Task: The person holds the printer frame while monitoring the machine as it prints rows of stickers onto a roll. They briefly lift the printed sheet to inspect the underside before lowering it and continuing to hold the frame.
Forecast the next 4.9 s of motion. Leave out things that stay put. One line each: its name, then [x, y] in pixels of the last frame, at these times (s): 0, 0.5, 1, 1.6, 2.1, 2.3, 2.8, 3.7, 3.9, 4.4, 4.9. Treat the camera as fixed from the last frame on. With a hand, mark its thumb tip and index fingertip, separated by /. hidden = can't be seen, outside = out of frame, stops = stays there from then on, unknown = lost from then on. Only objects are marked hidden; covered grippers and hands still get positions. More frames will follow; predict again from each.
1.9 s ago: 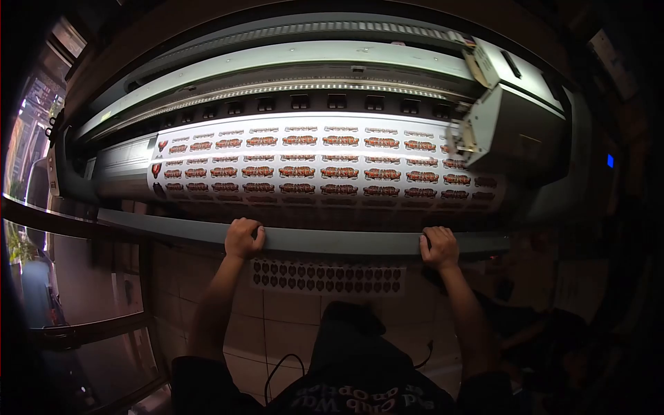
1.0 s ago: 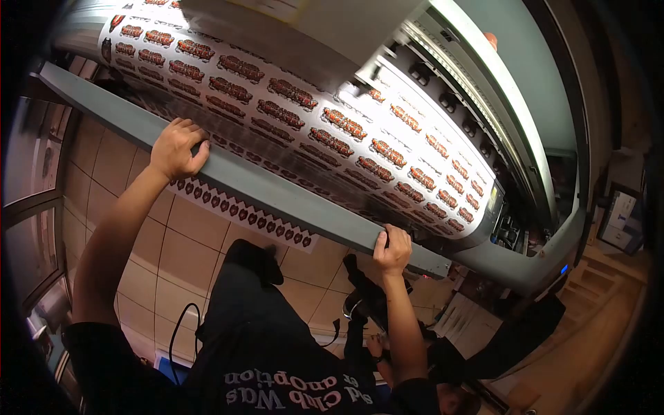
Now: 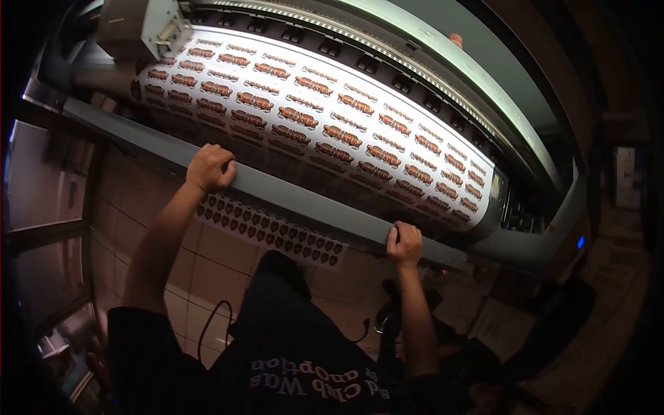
right hand: [394, 228]/[396, 223] [394, 229]/[397, 224] [393, 228]/[396, 224] [366, 220]/[371, 211] [368, 219]/[372, 212] [368, 219]/[374, 213] stops

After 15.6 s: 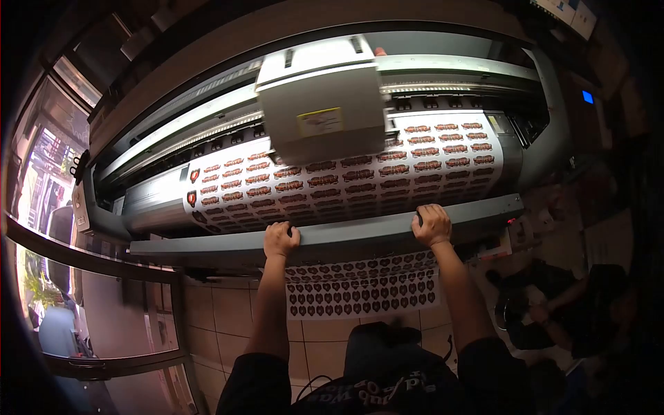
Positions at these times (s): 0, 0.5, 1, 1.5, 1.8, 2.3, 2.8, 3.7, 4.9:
right hand: [416, 217]/[420, 213] [415, 218]/[420, 214] [415, 216]/[418, 211] [416, 216]/[419, 209] [415, 217]/[419, 212] [415, 217]/[418, 210] [415, 217]/[418, 210] [416, 217]/[419, 209] [398, 220]/[405, 212]

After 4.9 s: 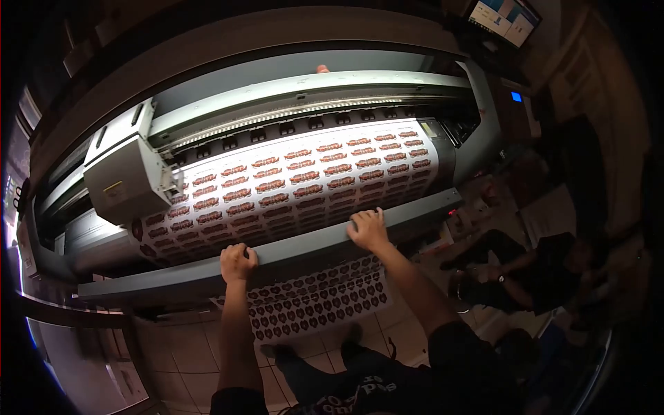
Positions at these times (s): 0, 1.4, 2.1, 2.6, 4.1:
left hand: [249, 249]/[245, 252] [110, 280]/[110, 281] stops
right hand: [349, 226]/[354, 218] [284, 247]/[290, 242] [278, 245]/[284, 241] stops

